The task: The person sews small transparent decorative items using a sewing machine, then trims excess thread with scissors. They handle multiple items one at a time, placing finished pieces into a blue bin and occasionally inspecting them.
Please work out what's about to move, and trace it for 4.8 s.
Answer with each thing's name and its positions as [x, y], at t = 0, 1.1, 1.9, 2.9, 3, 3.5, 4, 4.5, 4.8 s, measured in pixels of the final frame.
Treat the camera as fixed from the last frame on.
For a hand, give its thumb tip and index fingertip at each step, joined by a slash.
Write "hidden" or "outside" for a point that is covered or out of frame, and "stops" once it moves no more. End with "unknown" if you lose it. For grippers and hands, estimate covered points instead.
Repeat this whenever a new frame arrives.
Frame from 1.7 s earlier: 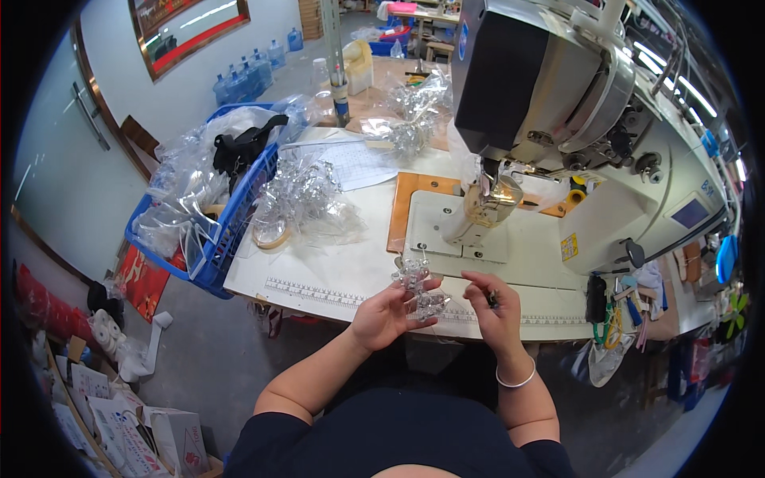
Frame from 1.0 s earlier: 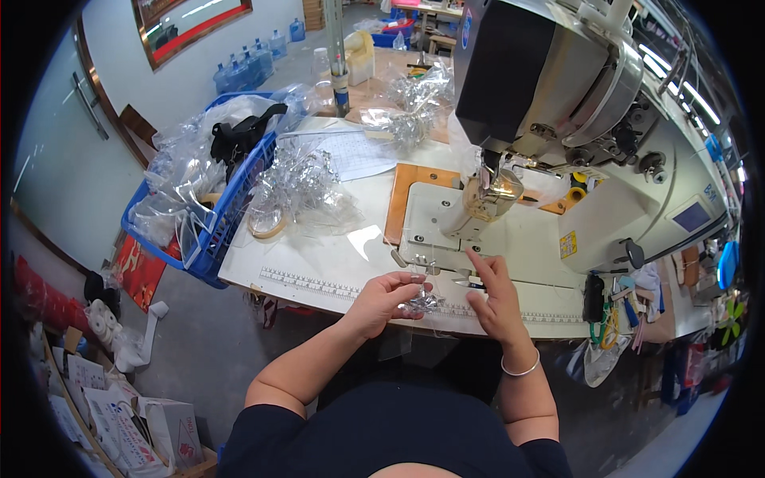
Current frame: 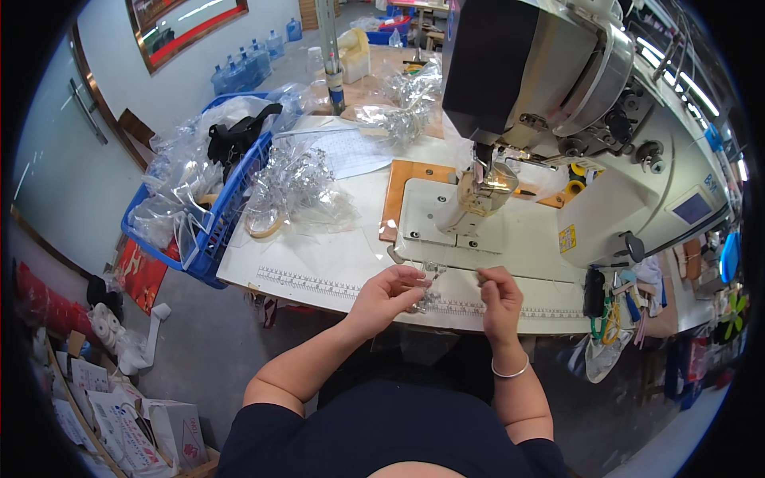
small bunch of clear plastic tabs with metal pieces: [423, 290] [406, 263] [376, 283] [229, 190] [223, 198] hidden hidden hidden hidden
large bundle of clear plastic tabs with metal pieces: [295, 179] [295, 179] [295, 179] [295, 179] [295, 179] [284, 177] [255, 144] [273, 160] [137, 115]
thread snips: [482, 278] [505, 267] [513, 274] stops
left hand: [418, 292]/[423, 282] [386, 259]/[396, 247] [369, 286]/[369, 265] [219, 195]/[227, 182] [214, 200]/[221, 187] [222, 205]/[234, 198] [229, 160]/[238, 137] [152, 205]/[155, 191] [158, 154]/[140, 131]
right hand: [478, 283]/[477, 274] [500, 270]/[505, 256] [401, 301]/[409, 249] [319, 224]/[326, 221] [294, 216]/[306, 210] [305, 160]/[304, 164] [324, 92]/[328, 102] [288, 191]/[290, 183] [210, 131]/[201, 129]

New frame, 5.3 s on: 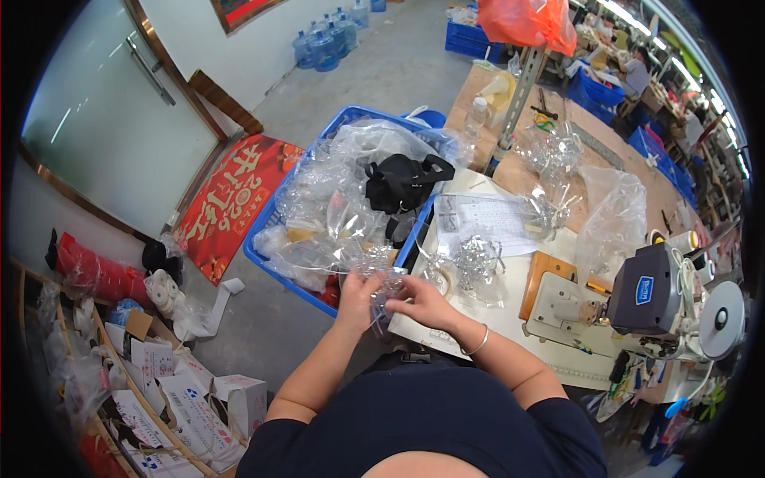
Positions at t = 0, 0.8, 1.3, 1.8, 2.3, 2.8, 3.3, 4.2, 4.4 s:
large bundle of clear plastic tabs with metal pieces: [385, 290] [448, 326] [453, 326] [471, 262] [482, 273] [483, 277] [441, 264] [407, 284] [432, 278]
left hand: [381, 274]/[374, 254] [409, 340]/[468, 287] [431, 348]/[443, 311] [455, 267]/[459, 265] [445, 273]/[446, 267] [468, 282]/[475, 270] [419, 272]/[440, 249] [394, 295]/[406, 269] [410, 279]/[426, 265]
right hand: [396, 293]/[392, 285] [450, 292]/[436, 289] [473, 295]/[463, 305] [481, 259]/[479, 274] [501, 278]/[502, 278] [489, 288]/[493, 283] [554, 268]/[548, 271] [483, 256]/[498, 255] [461, 272]/[480, 280]

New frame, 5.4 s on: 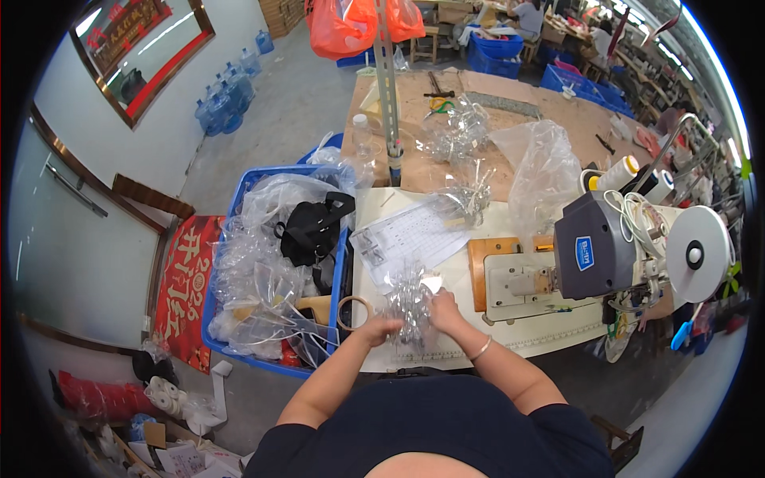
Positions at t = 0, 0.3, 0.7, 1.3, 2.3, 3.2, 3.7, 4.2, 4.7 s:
large bundle of clear plastic tabs with metal pieces: [410, 308] [400, 325] [349, 303] [318, 312] [468, 338] [452, 377] [446, 387] [464, 373] [483, 357]
long clear plastic tie strip: hidden hidden hidden [454, 128] [563, 352] [365, 287] [443, 314] [460, 294] [460, 294]
left hand: [400, 325]/[411, 309] [401, 344]/[418, 321] [364, 305]/[377, 289] [334, 314]/[349, 300] [415, 301]/[448, 301] [440, 359]/[469, 336] [434, 385]/[465, 349] [441, 374]/[466, 347] [427, 357]/[472, 323]
right hand: [422, 298]/[425, 301] [423, 315]/[419, 322] [431, 154]/[425, 163] [449, 153]/[437, 154] [559, 360]/[553, 349] [344, 281]/[350, 276] [447, 291]/[442, 295] [477, 332]/[466, 330] [485, 332]/[470, 335]

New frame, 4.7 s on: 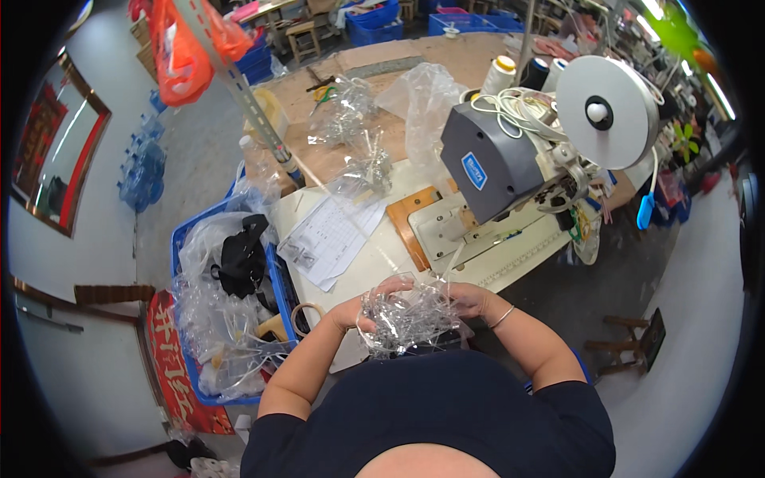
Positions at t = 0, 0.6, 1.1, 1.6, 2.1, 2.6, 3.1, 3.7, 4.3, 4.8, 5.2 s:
large bundle of clear plastic tabs with metal pieces: [409, 318] [396, 301] [372, 295] [391, 298] [410, 277] [402, 271] [402, 271] [396, 264] [385, 267] [335, 250] [327, 251]
long clear plastic tie strip: [388, 263] [360, 262] [371, 297] [379, 305] [369, 244] [364, 222] [366, 252] [368, 233] [367, 243] [332, 214] [333, 206]
left hand: [374, 335]/[410, 286] [376, 286]/[395, 280] [338, 286]/[357, 278] [358, 288]/[376, 296] [397, 267]/[391, 272] [378, 228]/[380, 231] [345, 205]/[358, 215] [400, 274]/[365, 226] [379, 269]/[366, 235] [340, 233]/[340, 222] [341, 234]/[335, 223]
right hand: [433, 288]/[421, 296] [441, 274]/[417, 279] [431, 282]/[419, 289] [459, 307]/[456, 304] [439, 318]/[441, 317] [450, 325]/[454, 324] [472, 336]/[474, 336] [405, 302]/[408, 298] [397, 244]/[399, 243] [338, 218]/[341, 217] [332, 214]/[338, 229]

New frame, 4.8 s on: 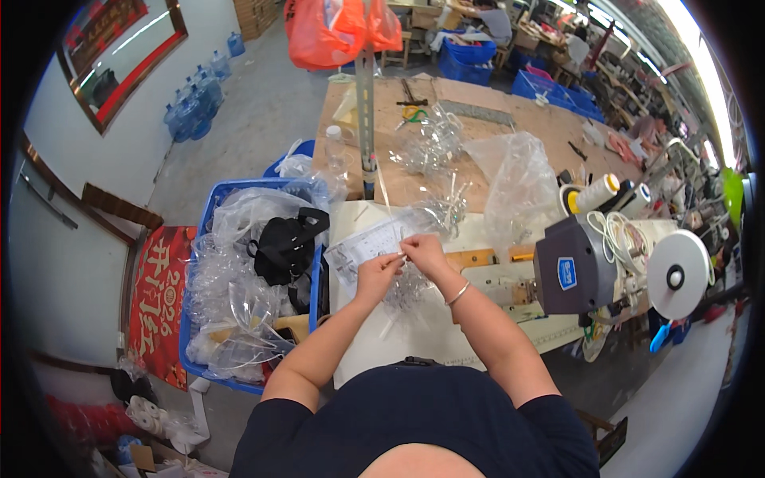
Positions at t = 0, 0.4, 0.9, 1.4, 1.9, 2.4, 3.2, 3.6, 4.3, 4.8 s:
large bundle of clear plastic tabs with metal pieces: [405, 287] [397, 285] [387, 275] [394, 261] [396, 264] [398, 272] [396, 261] [403, 261] [431, 273] [413, 280]
long clear plastic tie strip: [397, 241] [401, 235] [399, 235] [407, 226] [394, 210] [405, 231] [406, 264] [419, 263] [415, 258] [410, 277]
left hand: [399, 263]/[401, 252] [398, 265]/[396, 251] [395, 250]/[401, 243] [400, 266]/[398, 247] [409, 242]/[396, 227] [393, 249]/[398, 239] [366, 256]/[367, 257] [402, 275]/[394, 273] [396, 278]/[394, 278] [406, 296]/[401, 296]
right hand: [401, 248]/[402, 248] [398, 243]/[398, 259] [399, 250]/[399, 246] [401, 244]/[401, 245] [393, 239]/[398, 246] [400, 244]/[399, 247] [428, 241]/[423, 245] [428, 238]/[422, 241] [450, 272]/[450, 265] [526, 329]/[526, 324]

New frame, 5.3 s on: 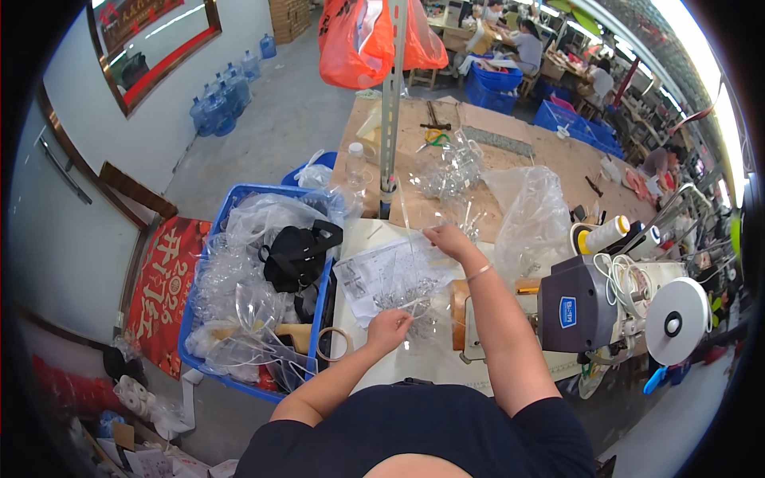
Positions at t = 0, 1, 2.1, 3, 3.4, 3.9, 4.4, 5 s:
thread snips: [432, 237] hidden hidden [472, 333] stops
left hand: [411, 321]/[407, 320] [409, 315]/[405, 318] [417, 304]/[413, 306] [394, 313]/[390, 306] [406, 323]/[397, 315] [401, 323]/[401, 312] [398, 322]/[401, 313] [393, 311]/[395, 306]
right hand: [424, 232]/[429, 242] [440, 313]/[438, 300] [428, 308]/[424, 307] [415, 330]/[425, 329] [412, 320]/[416, 313] [409, 312]/[409, 304] [419, 333]/[435, 329] [428, 331]/[441, 333]

